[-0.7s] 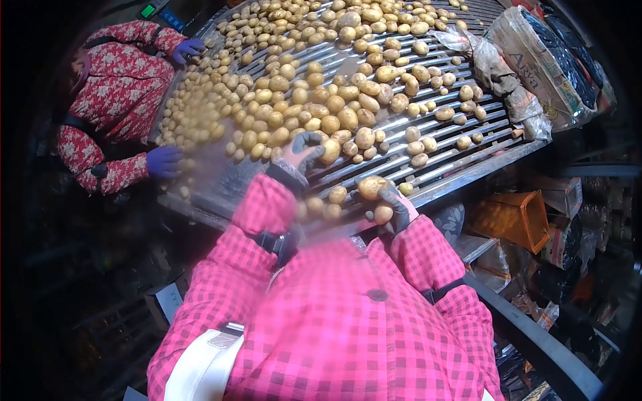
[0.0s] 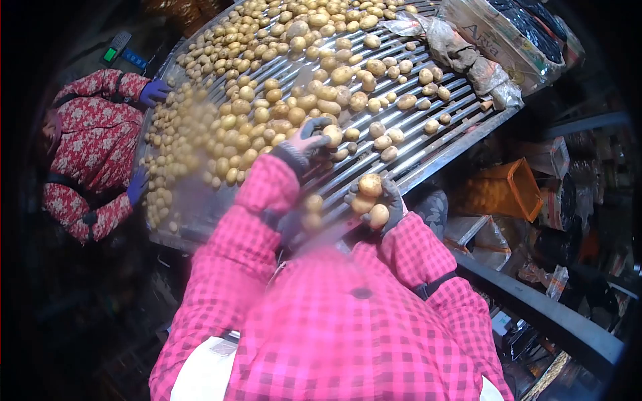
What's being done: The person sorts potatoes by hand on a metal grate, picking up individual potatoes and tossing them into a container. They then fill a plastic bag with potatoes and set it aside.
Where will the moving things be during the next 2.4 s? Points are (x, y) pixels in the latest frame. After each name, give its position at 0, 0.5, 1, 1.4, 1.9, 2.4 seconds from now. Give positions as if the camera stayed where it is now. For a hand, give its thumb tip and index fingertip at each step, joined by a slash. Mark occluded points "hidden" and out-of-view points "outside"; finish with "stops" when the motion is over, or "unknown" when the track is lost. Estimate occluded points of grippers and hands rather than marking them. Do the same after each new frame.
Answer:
handful of potatoes: (370, 199) (452, 240) hidden hidden hidden hidden
round tan potato: (332, 135) (457, 228) hidden hidden hidden hidden
oval yellow potato: hidden hidden hidden (333, 165) (363, 208) (370, 211)
round yellow potato: hidden hidden hidden (296, 153) (300, 148) (359, 187)
left hand: (329, 142)/(333, 125) (307, 161)/(310, 153) (314, 142)/(314, 118) (337, 179)/(329, 152) (312, 155)/(308, 134) (303, 142)/(305, 118)
right hand: (385, 177)/(361, 177) (458, 241)/(450, 226) (444, 301)/(441, 303) (395, 187)/(385, 184) (360, 182)/(352, 182) (366, 190)/(358, 172)

